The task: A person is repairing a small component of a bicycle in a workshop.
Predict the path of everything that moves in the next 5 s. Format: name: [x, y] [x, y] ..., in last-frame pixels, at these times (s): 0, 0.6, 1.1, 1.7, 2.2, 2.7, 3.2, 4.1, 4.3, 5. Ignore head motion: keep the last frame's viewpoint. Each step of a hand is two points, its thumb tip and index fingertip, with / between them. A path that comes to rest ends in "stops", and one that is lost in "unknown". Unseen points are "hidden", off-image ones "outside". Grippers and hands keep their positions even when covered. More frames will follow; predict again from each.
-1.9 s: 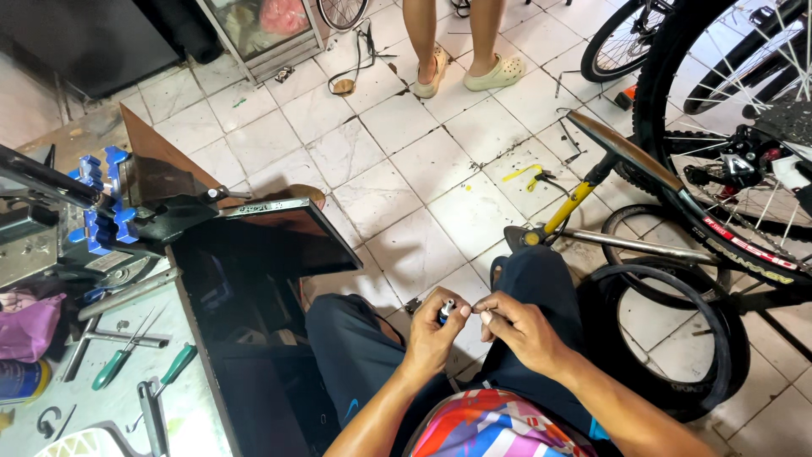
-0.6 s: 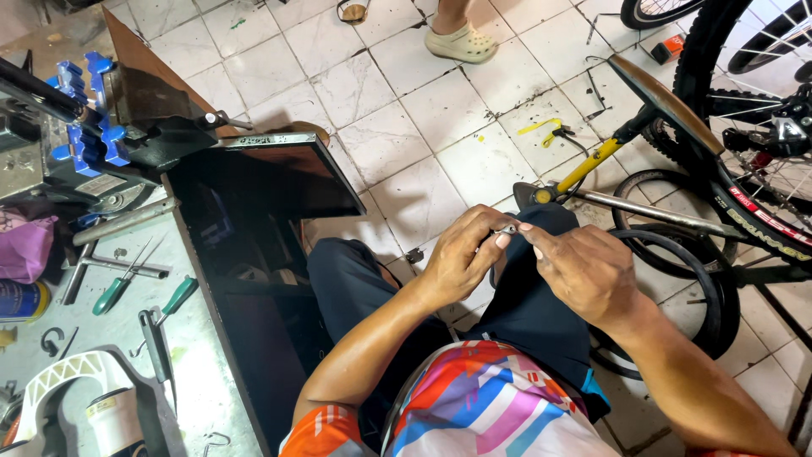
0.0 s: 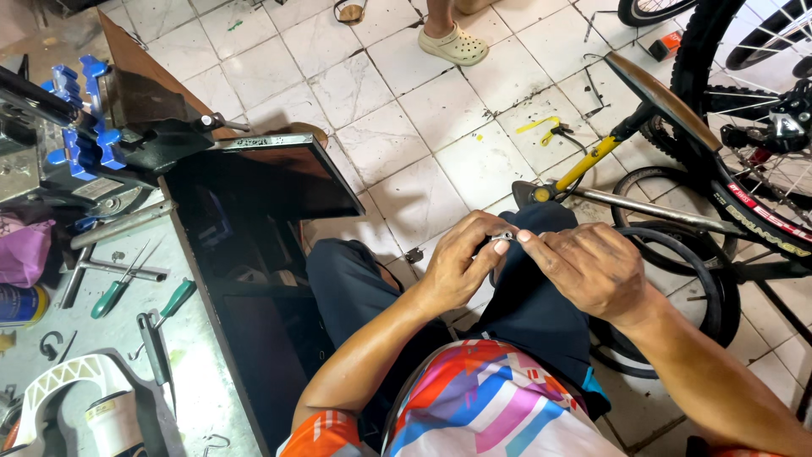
metal suspension damper rod: [504, 237] [502, 236] [496, 239] [495, 231] [495, 238] [491, 243] [490, 239] [494, 256] [492, 254] [502, 246]
left hand: [505, 241]/[513, 233] [506, 241]/[509, 234] [501, 240]/[505, 238] [501, 234]/[503, 232] [501, 242]/[501, 235] [494, 244]/[500, 239] [491, 244]/[505, 247] [490, 257]/[510, 255] [490, 257]/[503, 253] [500, 249]/[509, 254]
right hand: [546, 236]/[521, 230] [543, 236]/[514, 226] [537, 236]/[516, 231] [541, 234]/[516, 224] [543, 235]/[509, 224] [539, 234]/[506, 226] [523, 248]/[508, 231] [526, 246]/[502, 243] [529, 247]/[507, 243] [546, 240]/[522, 232]

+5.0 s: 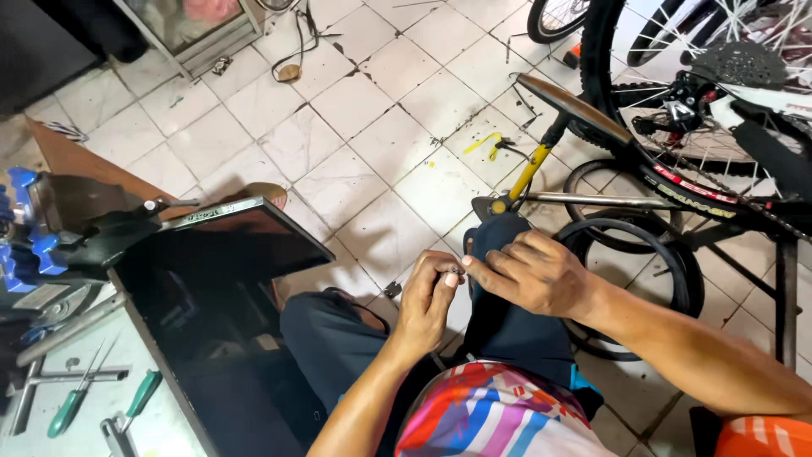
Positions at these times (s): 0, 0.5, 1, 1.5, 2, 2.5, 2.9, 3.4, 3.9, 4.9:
metal suspension damper rod: [452, 272] [457, 270] [449, 274] [441, 270] [452, 273] [455, 280] [452, 282] [447, 285] stops
small thin hex key: hidden hidden hidden [460, 260] [464, 269] [461, 274] [460, 279] stops
left hand: [450, 275]/[460, 277] [457, 274]/[467, 273] [455, 277]/[461, 274] [449, 270]/[453, 260] [453, 275]/[467, 269] [457, 283]/[469, 273] [453, 284]/[463, 276] [455, 287]/[456, 278] stops
right hand: [484, 259]/[462, 256] [491, 263]/[470, 261] [485, 267]/[461, 262] [479, 264]/[469, 255] [485, 266]/[468, 265] [484, 267]/[462, 269] stops

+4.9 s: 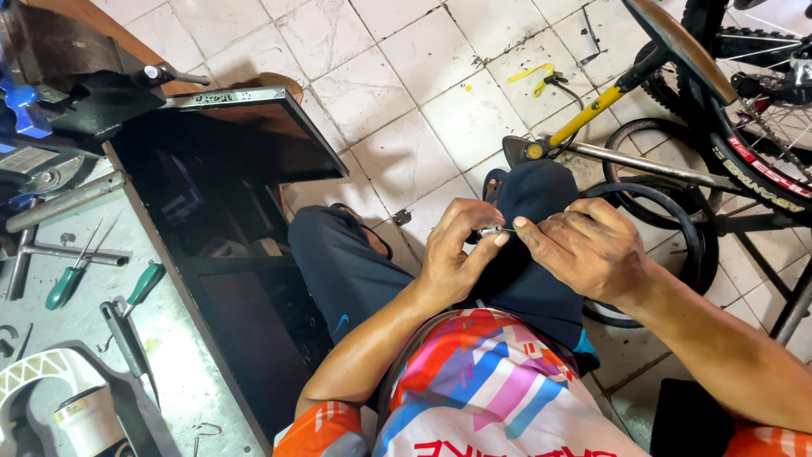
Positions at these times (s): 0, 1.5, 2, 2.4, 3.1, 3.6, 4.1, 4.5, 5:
metal suspension damper rod: [490, 231] [503, 237] [502, 231] [513, 250] [504, 235] [490, 245] [484, 239] [442, 245] [434, 244]
small thin hex key: [510, 230] hidden hidden hidden [527, 230] [516, 239] [505, 249] hidden hidden
left hand: [503, 234]/[502, 223] [494, 230]/[519, 221] [493, 224]/[517, 212] [517, 257]/[538, 241] [541, 243]/[535, 223] [518, 241]/[511, 241] [511, 235]/[504, 242] [500, 240]/[500, 239] [488, 235]/[490, 233]
right hand: [539, 224]/[516, 219] [515, 236]/[505, 234] [523, 225]/[513, 230] [534, 227]/[520, 226] [540, 237]/[532, 230] [518, 252]/[508, 249] [511, 253]/[501, 250] [510, 257]/[500, 255] [498, 256]/[491, 253]

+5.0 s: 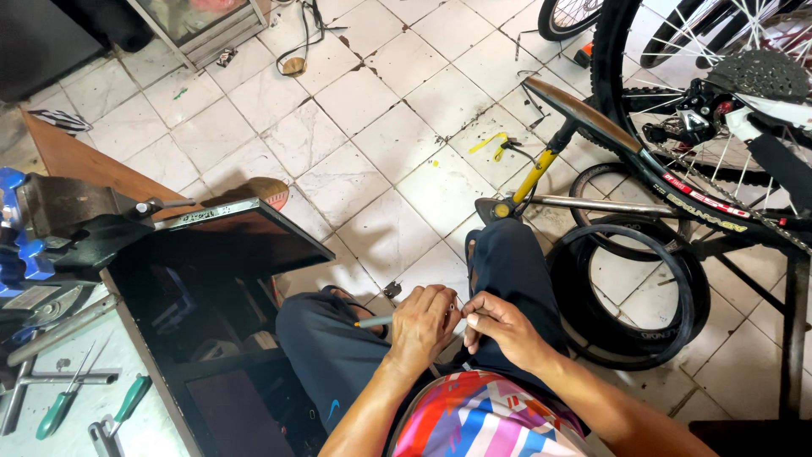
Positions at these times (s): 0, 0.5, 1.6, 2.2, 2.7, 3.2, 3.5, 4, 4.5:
metal suspension damper rod: [403, 317] [431, 320] [457, 295] [453, 297] [454, 301] [457, 308] [458, 313] [457, 306] [453, 307]
small thin hex key: hidden hidden hidden [482, 274] [459, 299] hidden hidden hidden hidden
left hand: [452, 301]/[453, 299] [428, 287]/[444, 299] [452, 296]/[467, 279] [458, 301]/[464, 293] [450, 305]/[459, 303] [452, 308]/[464, 308] [453, 313]/[465, 311] [453, 309]/[463, 305] [453, 315]/[460, 305]
right hand: [469, 319]/[463, 317] [471, 305]/[465, 306] [483, 292]/[478, 296] [491, 292]/[483, 283] [474, 311]/[463, 298] [485, 307]/[459, 299] [482, 307]/[457, 300] [479, 302]/[460, 297] [480, 296]/[466, 294]

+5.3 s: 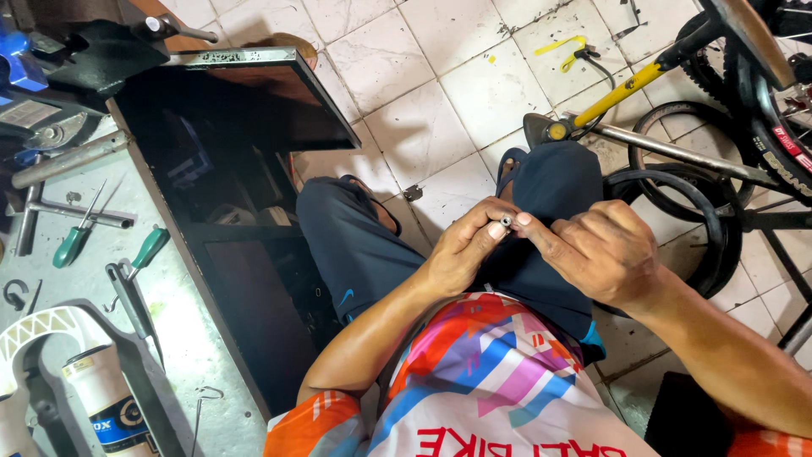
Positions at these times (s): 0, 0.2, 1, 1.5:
metal suspension damper rod: [506, 222] [509, 225] [509, 228] [487, 226]
left hand: [500, 225]/[521, 227] [503, 229]/[525, 228] [508, 234]/[522, 235] [501, 234]/[501, 231]
right hand: [538, 228]/[521, 216] [544, 228]/[524, 217] [546, 227]/[522, 211] [588, 185]/[568, 179]

